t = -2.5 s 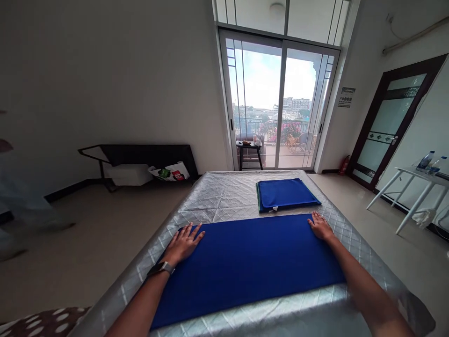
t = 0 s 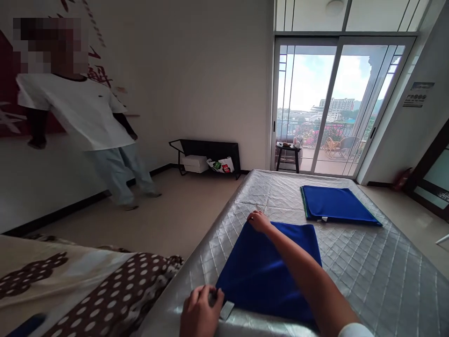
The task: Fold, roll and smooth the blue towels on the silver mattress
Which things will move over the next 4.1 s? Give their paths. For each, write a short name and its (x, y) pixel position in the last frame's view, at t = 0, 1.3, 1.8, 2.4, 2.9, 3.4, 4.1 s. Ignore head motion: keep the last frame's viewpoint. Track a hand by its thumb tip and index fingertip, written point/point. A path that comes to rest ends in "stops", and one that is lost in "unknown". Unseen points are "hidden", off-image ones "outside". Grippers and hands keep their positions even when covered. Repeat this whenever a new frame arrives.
blue towel: (270, 268) (353, 270) (440, 328) (308, 285) (316, 288) (331, 293) outside
left hand: (219, 288)/(217, 293) (268, 223)/(255, 204) outside/(350, 320) (252, 309)/(252, 302) (254, 307)/(250, 290) (256, 291)/(252, 278) (269, 235)/(259, 226)

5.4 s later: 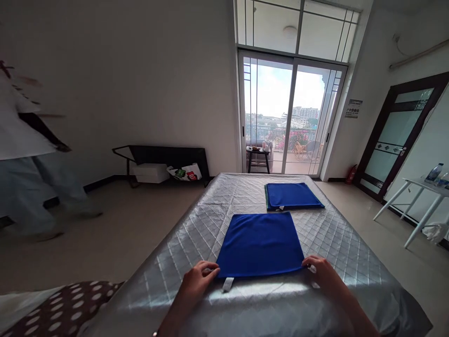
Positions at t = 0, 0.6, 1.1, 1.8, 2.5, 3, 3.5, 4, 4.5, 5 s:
left hand: (221, 266)/(219, 268) (274, 249)/(276, 241) unknown
right hand: (307, 269)/(299, 268) (284, 248)/(286, 236) (284, 249)/(288, 236) (282, 228)/(285, 219) (281, 226)/(285, 219) (279, 220)/(283, 213) stops

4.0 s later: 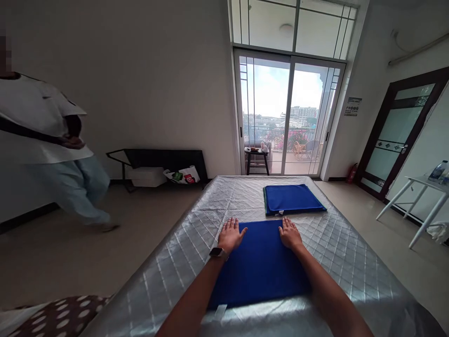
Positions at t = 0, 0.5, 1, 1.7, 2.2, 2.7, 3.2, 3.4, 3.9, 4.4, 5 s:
left hand: (248, 225)/(242, 219) (268, 228)/(262, 221) (238, 231)/(229, 224) (270, 235)/(265, 224) (254, 234)/(247, 226) (239, 235)/(228, 227) (277, 234)/(277, 225) (267, 230)/(264, 222) (240, 229)/(231, 223) unknown

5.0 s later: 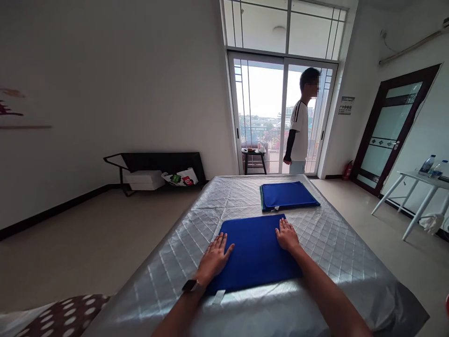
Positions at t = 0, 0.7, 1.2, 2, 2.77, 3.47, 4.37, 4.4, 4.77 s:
left hand: (234, 245)/(229, 234) (236, 244)/(227, 234) (260, 257)/(255, 243) (282, 252)/(278, 240) (227, 274)/(223, 255) (284, 245)/(283, 231) (233, 244)/(228, 234) (233, 244)/(227, 234) (251, 235)/(242, 225)
right hand: (276, 227)/(280, 218) (281, 252)/(285, 238) (280, 252)/(284, 238) (281, 252)/(284, 239) (279, 249)/(283, 236) (279, 236)/(280, 224) (275, 221)/(278, 213) stops

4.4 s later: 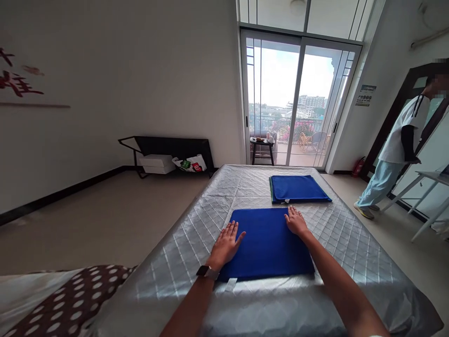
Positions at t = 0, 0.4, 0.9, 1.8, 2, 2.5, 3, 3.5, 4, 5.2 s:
blue towel: (265, 241) (265, 241) (265, 241) (265, 241) (265, 242) (266, 242) (266, 240) (271, 237) (309, 257) (296, 186)
left hand: (243, 234)/(237, 223) (261, 227)/(252, 216) (257, 217)/(250, 211) (242, 235)/(242, 236) (230, 272)/(229, 273) (230, 277)/(230, 271) (226, 277)/(229, 267) (222, 268)/(227, 259) (239, 229)/(236, 225) (281, 197)/(281, 199)
right hand: (285, 215)/(288, 207) (285, 215)/(288, 207) (286, 215)/(288, 207) (311, 271)/(305, 267) (310, 272)/(304, 268) (311, 255)/(307, 253) (311, 249)/(303, 240) (319, 229)/(310, 225) (389, 227)/(379, 214) (326, 196)/(321, 195)

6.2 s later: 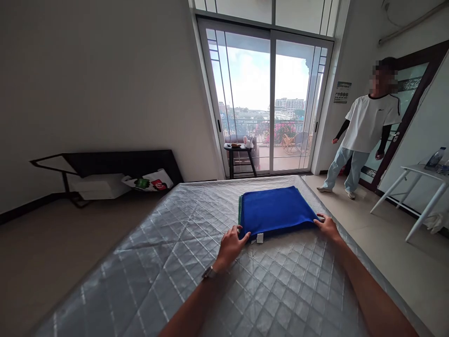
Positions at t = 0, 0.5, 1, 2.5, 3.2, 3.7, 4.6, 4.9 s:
blue towel: (276, 210) (276, 211) (276, 211) hidden (195, 228) (218, 297) (213, 332) (213, 332)
stack of folded blue and green towels: (274, 212) (274, 213) (275, 213) hidden (190, 236) (213, 307) outside outside
left hand: (248, 231)/(242, 228) (247, 233)/(241, 226) (249, 232)/(241, 240) unknown

